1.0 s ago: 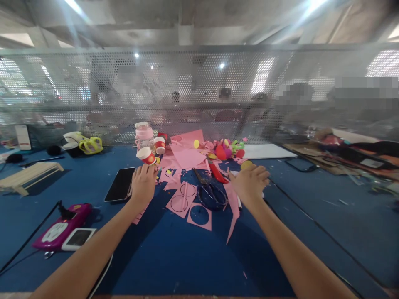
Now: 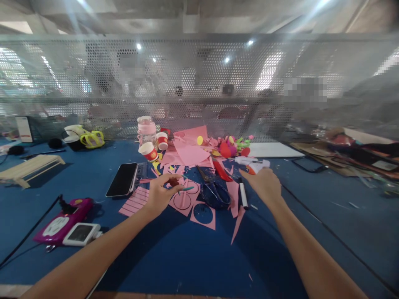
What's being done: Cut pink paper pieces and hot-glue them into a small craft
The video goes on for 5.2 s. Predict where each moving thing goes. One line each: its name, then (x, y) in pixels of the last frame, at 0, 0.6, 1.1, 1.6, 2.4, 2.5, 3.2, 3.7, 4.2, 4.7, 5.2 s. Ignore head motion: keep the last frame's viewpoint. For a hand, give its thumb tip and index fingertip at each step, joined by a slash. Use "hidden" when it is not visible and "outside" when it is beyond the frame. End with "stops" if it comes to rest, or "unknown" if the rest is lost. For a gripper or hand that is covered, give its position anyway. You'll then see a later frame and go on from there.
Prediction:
white hot glue gun: (257, 167) (222, 168) (220, 170) (217, 172) (226, 166) stops
small pink paper cutout: (182, 183) (181, 174) (183, 175) (183, 177) (183, 178) (183, 177) (177, 173) (177, 173) (181, 176) stops
left hand: (183, 185)/(181, 177) (183, 180)/(180, 174) (185, 181)/(183, 175) (184, 182)/(182, 175) (183, 183)/(182, 174) (183, 183)/(182, 175) (176, 177)/(176, 171) (177, 177)/(175, 172) (180, 180)/(180, 173) stops
right hand: (240, 169)/(256, 171) (212, 175)/(223, 175) (213, 177)/(223, 175) (214, 179)/(220, 179) (218, 173)/(227, 174) stops

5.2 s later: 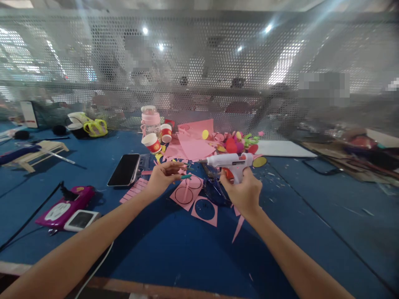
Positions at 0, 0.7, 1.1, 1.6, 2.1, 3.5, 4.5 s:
white hot glue gun: (233, 162) (225, 167) (218, 168) (217, 168) (217, 168) (216, 167) (254, 170)
left hand: (184, 176)/(184, 166) (181, 173)/(179, 159) (184, 175)/(182, 162) (183, 176)/(182, 163) (183, 176)/(182, 165) (182, 175)/(181, 166) (180, 170)/(176, 161)
right hand: (224, 170)/(234, 173) (217, 174)/(227, 176) (215, 175)/(223, 171) (217, 175)/(222, 173) (217, 175)/(222, 173) (218, 176)/(222, 174) (252, 176)/(265, 172)

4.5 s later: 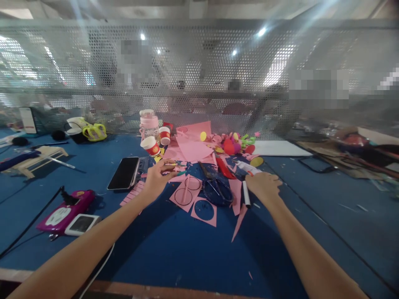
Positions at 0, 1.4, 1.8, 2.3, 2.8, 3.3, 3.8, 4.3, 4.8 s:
thin pink paper stick: (185, 189) (188, 190) (197, 181) (195, 181) (194, 183) (193, 187) stops
small pink paper cutout: (179, 169) (176, 166) (182, 171) (182, 175) (183, 177) stops
left hand: (178, 172)/(175, 163) (174, 169)/(173, 161) (180, 173)/(180, 168) (181, 177)/(179, 172) (183, 179)/(181, 173) (185, 182)/(182, 175) stops
right hand: (249, 176)/(262, 172) (188, 193)/(191, 192) (198, 185)/(197, 185) (199, 185)/(198, 185) (199, 186)/(195, 186) (201, 186)/(196, 187) (201, 187)/(195, 187) stops

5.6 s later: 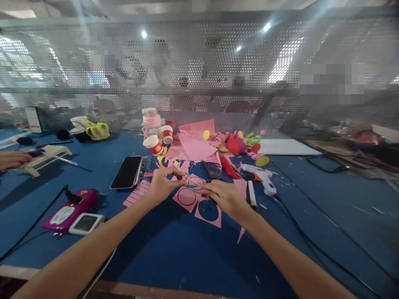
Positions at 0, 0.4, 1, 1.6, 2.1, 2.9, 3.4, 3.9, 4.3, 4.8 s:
left hand: (188, 182)/(185, 176) (188, 182)/(185, 176) (189, 182)/(185, 177) (188, 181)/(184, 160) (188, 180)/(189, 167) (187, 179)/(193, 174) (191, 179)/(185, 159) (192, 178)/(189, 167) (190, 179)/(190, 167) (189, 178)/(189, 170)
right hand: (204, 192)/(197, 186) (204, 191)/(197, 186) (205, 191)/(196, 186) (205, 179)/(202, 186) (196, 185)/(194, 195) (196, 188)/(197, 197) (197, 183)/(196, 192) (193, 187)/(197, 191) stops

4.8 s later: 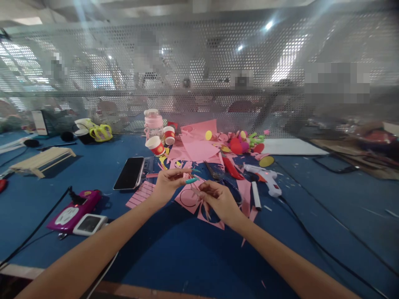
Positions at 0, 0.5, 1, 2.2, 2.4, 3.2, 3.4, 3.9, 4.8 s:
thin pink paper stick: (196, 188) (196, 189) (196, 188) (197, 188) (198, 188) (194, 188) (189, 185) (188, 184) (188, 182)
small pink paper cutout: (188, 175) (188, 176) (188, 176) (189, 176) (190, 176) (186, 173) (183, 169) (181, 167) (183, 165)
left hand: (191, 179)/(191, 171) (192, 179)/(192, 171) (192, 180)/(192, 172) (189, 178)/(193, 170) (188, 178)/(193, 171) (192, 176)/(190, 174) (188, 172)/(188, 169) (181, 167)/(183, 169) (188, 172)/(186, 169)
right hand: (195, 191)/(200, 193) (196, 191)/(200, 193) (196, 192)/(200, 193) (199, 186)/(195, 196) (198, 186)/(196, 196) (193, 189)/(190, 192) (191, 194)/(188, 199) (190, 194)/(189, 202) (193, 192)/(194, 190)

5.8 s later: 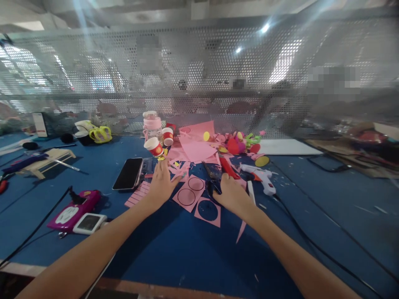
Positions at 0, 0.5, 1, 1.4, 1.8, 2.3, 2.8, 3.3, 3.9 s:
blue-handled scissors: (214, 179) (211, 167) (220, 169) (229, 172) (235, 171) (231, 172) (229, 172) (219, 192) (215, 187)
pink paper with two drawn circles: (190, 192) (192, 193) (184, 174) (182, 160) (185, 154) (197, 164) (195, 172) (183, 153) (191, 159)
left hand: (182, 177)/(173, 161) (187, 200)/(185, 169) (186, 179)/(188, 171) (185, 170)/(182, 155) (174, 167)/(180, 153) (186, 172)/(186, 158) (188, 176)/(188, 167) (179, 165)/(172, 154) (185, 173)/(178, 156)
right hand: (217, 188)/(221, 181) (221, 178)/(220, 170) (218, 173)/(217, 171) (229, 172)/(214, 172) (233, 171)/(213, 167) (214, 175)/(212, 176) (213, 177)/(216, 181) (201, 190)/(207, 188) (201, 191)/(206, 194)

